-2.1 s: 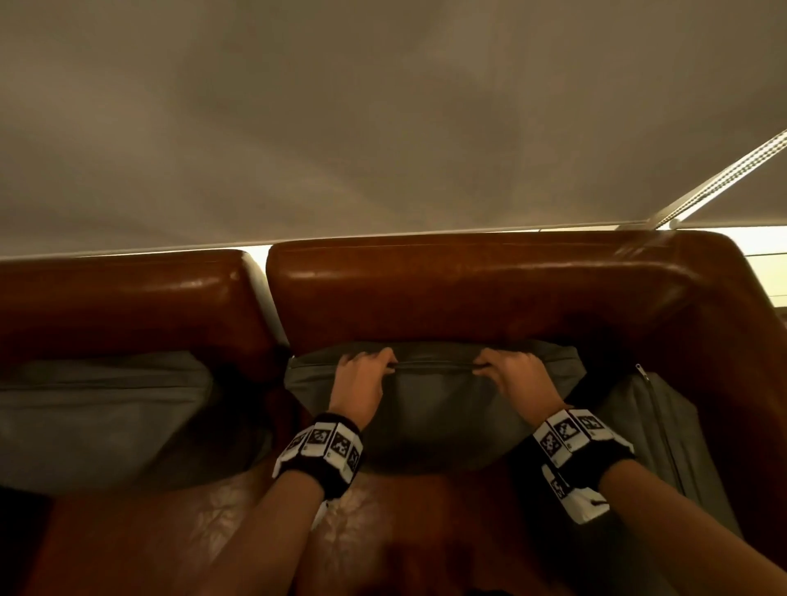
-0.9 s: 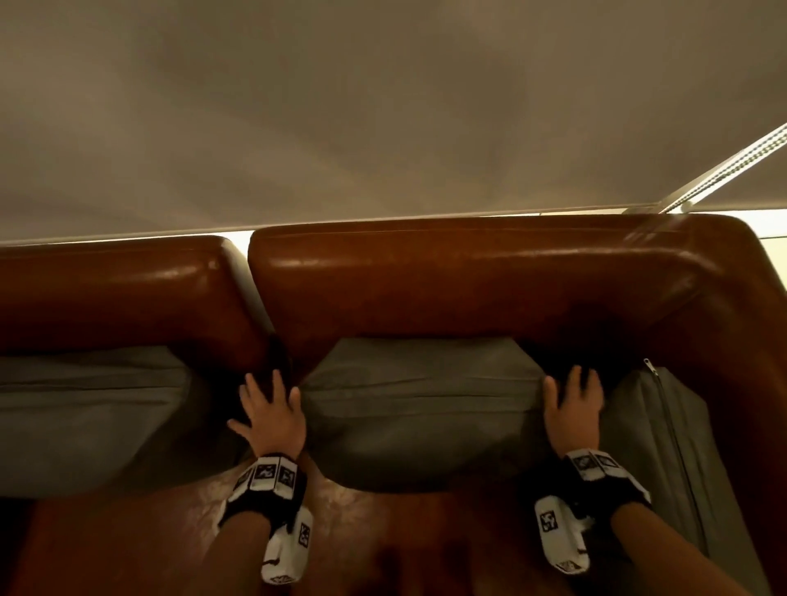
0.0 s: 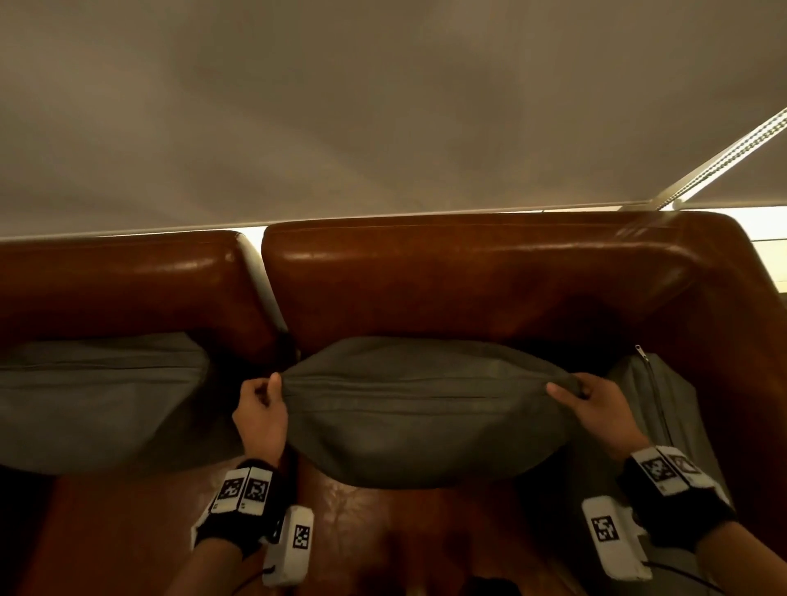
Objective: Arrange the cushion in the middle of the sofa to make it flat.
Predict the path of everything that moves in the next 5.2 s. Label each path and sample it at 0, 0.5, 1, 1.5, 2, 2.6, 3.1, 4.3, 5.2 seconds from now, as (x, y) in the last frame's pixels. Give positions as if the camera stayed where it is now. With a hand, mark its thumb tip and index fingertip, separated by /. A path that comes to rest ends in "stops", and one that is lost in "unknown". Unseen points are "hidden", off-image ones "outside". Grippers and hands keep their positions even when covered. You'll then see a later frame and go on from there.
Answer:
gray zippered cushion: (425, 410) (421, 397) (426, 403) (422, 394) (420, 394) (419, 396) (421, 393) (425, 392) (429, 389)
left hand: (273, 375)/(269, 381) (279, 361)/(273, 362) (290, 363)/(290, 369) (289, 337)/(291, 342) (400, 366)/(399, 338) (292, 385)/(297, 379) (285, 354)/(289, 357) (314, 416)/(313, 413) unknown
right hand: (548, 385)/(553, 383) (543, 353)/(554, 357) (548, 344)/(553, 357) (533, 329)/(538, 333) (442, 359)/(440, 334) (535, 369)/(534, 367) (549, 340)/(556, 337) (522, 413)/(528, 411) unknown

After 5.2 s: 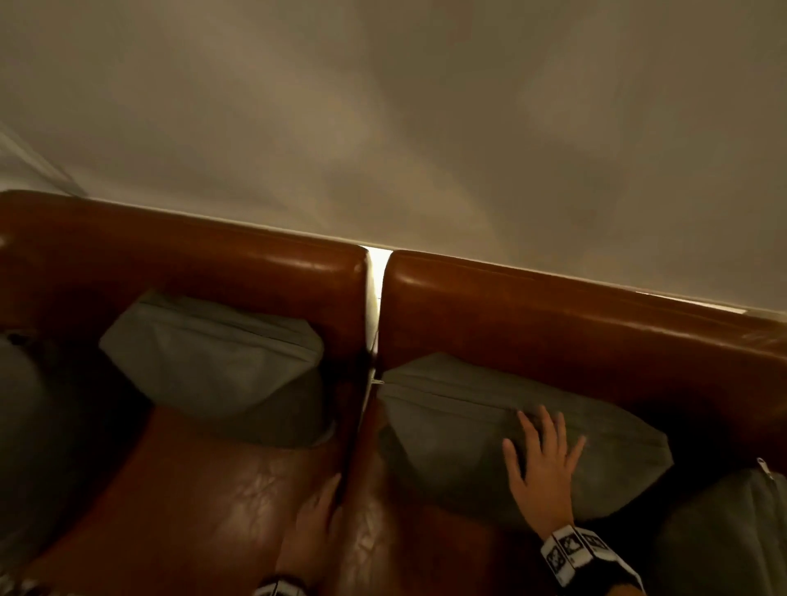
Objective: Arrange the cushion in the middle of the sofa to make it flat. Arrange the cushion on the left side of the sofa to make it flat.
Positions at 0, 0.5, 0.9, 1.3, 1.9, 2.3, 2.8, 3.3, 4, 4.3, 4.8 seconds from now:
gray zippered cushion: (221, 369) (221, 369) (221, 369) (239, 347) (190, 347) (178, 357) (131, 359) (141, 373) (168, 345) (172, 351) (184, 352)

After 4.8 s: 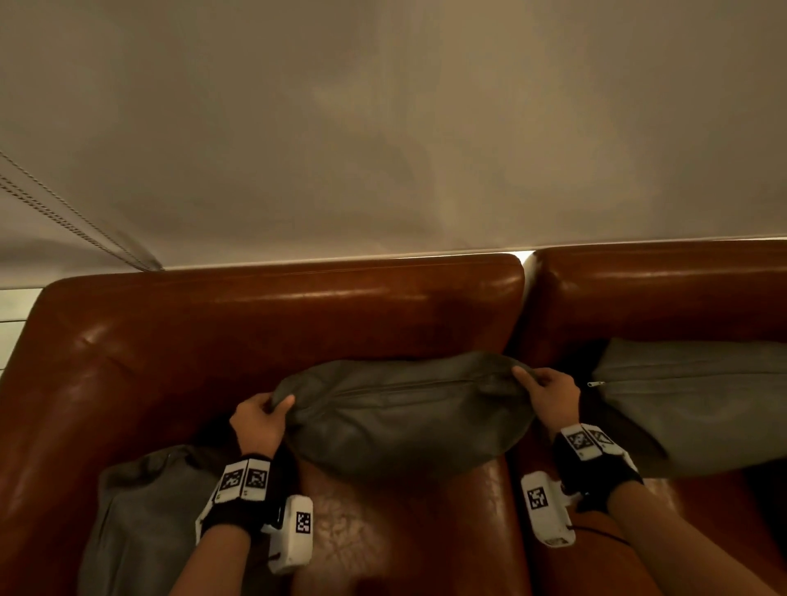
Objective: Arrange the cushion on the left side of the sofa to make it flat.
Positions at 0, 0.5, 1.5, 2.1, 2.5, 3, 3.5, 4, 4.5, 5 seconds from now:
gray zippered cushion: (406, 415) (408, 420) (415, 432) (410, 416) (400, 429) (398, 423) (398, 417) (404, 415) (413, 407) (414, 399)
left hand: (293, 395)/(279, 399) (266, 383)/(272, 395) (278, 379)/(271, 393) (302, 382)/(291, 391) (280, 449)/(274, 457) (270, 372)/(273, 387) (275, 395)/(260, 399) (289, 407)/(278, 424) (286, 359)/(285, 373) (296, 359)/(292, 362)
right hand: (513, 368)/(520, 376) (536, 367)/(533, 374) (542, 368)/(537, 390) (523, 366)/(537, 371) (530, 424)/(542, 415) (508, 354)/(513, 377) (532, 376)/(538, 383) (523, 383)/(533, 403) (525, 346)/(530, 361) (519, 342)/(524, 347)

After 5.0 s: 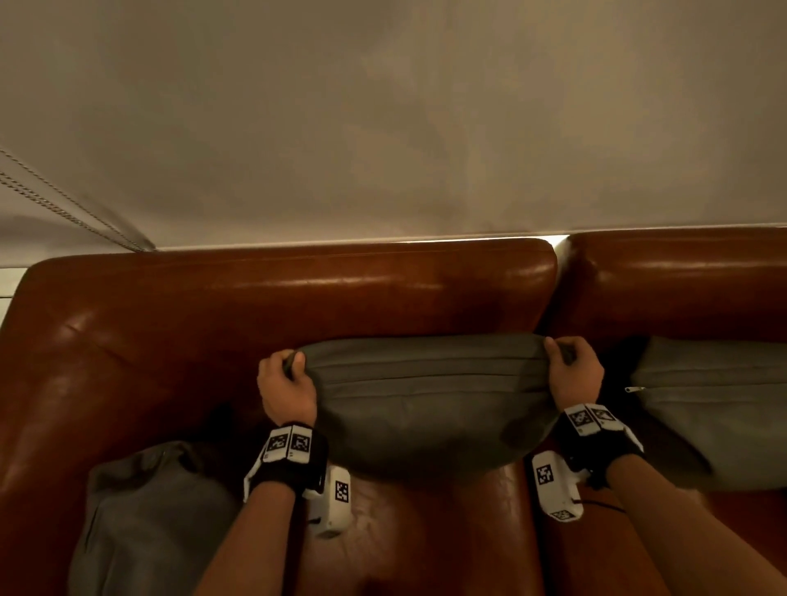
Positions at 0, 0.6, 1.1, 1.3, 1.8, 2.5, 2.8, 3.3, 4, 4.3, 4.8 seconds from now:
gray zippered cushion: (428, 403) (434, 414) (427, 411) (436, 407) (432, 405) (433, 405) (432, 407) (425, 404) (424, 410) (423, 331) (423, 331)
left hand: (298, 353)/(294, 356) (420, 400)/(410, 371) (275, 402)/(271, 405) (314, 416)/(320, 418) (311, 428)/(317, 420) (263, 389)/(277, 392) (305, 355)/(298, 361) (290, 348)/(285, 355) (370, 392)/(369, 366) (275, 411)/(264, 386) outside
right hand: (549, 341)/(553, 346) (427, 398)/(427, 370) (563, 380)/(578, 362) (573, 411)/(566, 409) (565, 434)/(558, 414) (594, 399)/(583, 395) (549, 350)/(549, 361) (544, 344)/(548, 346) (450, 383)/(446, 356) (498, 379)/(497, 347) (387, 417)/(365, 383)

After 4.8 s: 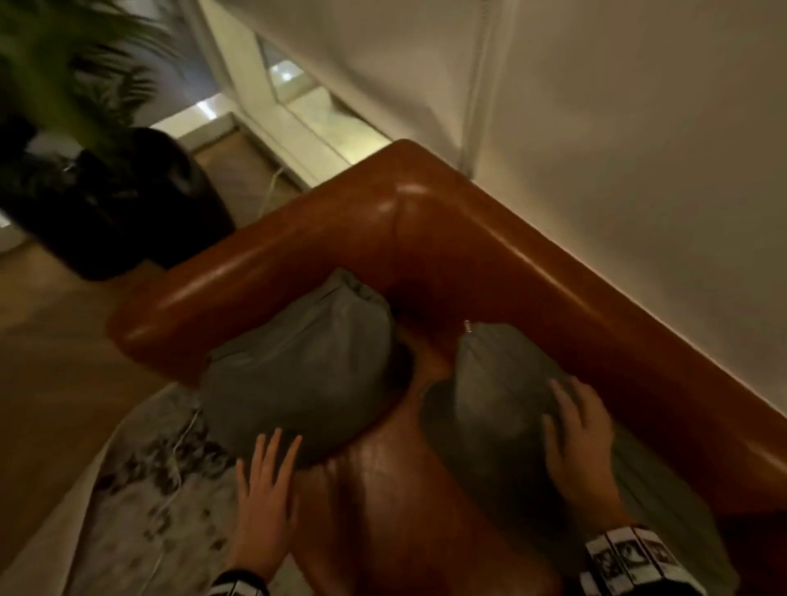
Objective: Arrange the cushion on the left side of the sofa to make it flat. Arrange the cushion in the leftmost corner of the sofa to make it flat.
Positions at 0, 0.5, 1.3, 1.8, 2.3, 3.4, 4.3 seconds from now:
gray zippered cushion: (305, 371) (305, 371) (283, 359) (293, 388) (276, 381) (260, 402) (289, 354)
left hand: (290, 492)/(297, 441) (321, 435)/(271, 397) (157, 432)/(153, 424) (178, 430)/(181, 419) (226, 358)/(227, 346) (174, 387)/(190, 386) (171, 389)/(184, 379)
right hand: (544, 421)/(552, 382) (367, 433)/(318, 367) (384, 301)/(392, 288) (395, 362)/(396, 367) (307, 348)/(308, 325) (316, 348)/(313, 346) (385, 288)/(378, 287)

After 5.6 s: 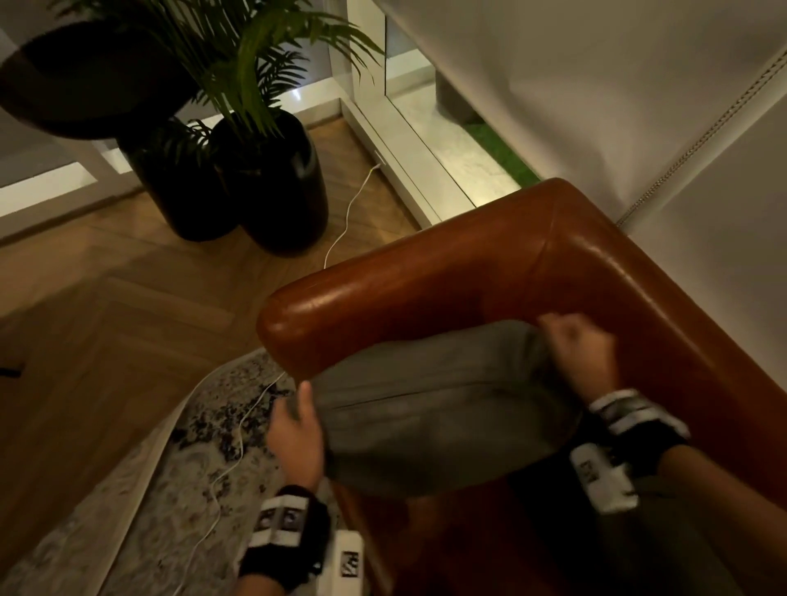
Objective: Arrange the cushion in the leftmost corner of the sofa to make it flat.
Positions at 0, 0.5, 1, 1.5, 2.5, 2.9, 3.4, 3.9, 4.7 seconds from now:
gray zippered cushion: (440, 406) (438, 384) (453, 384) (458, 385) (452, 379) (466, 379) (451, 386) (457, 379) (460, 382)
left hand: (309, 380)/(312, 395) (309, 385)/(302, 394) (329, 389)/(330, 398) (343, 424)/(344, 426) (330, 394)/(333, 405) (437, 382)/(424, 361) (406, 389)/(396, 363) (339, 385)/(334, 385) (357, 433)/(358, 435)
right hand: (544, 323)/(551, 343) (551, 288)/(558, 309) (541, 301)/(546, 310) (578, 326)/(580, 328) (559, 297)/(562, 309) (437, 354)/(428, 342) (542, 313)/(546, 316) (555, 295)/(555, 297) (568, 334)/(573, 323)

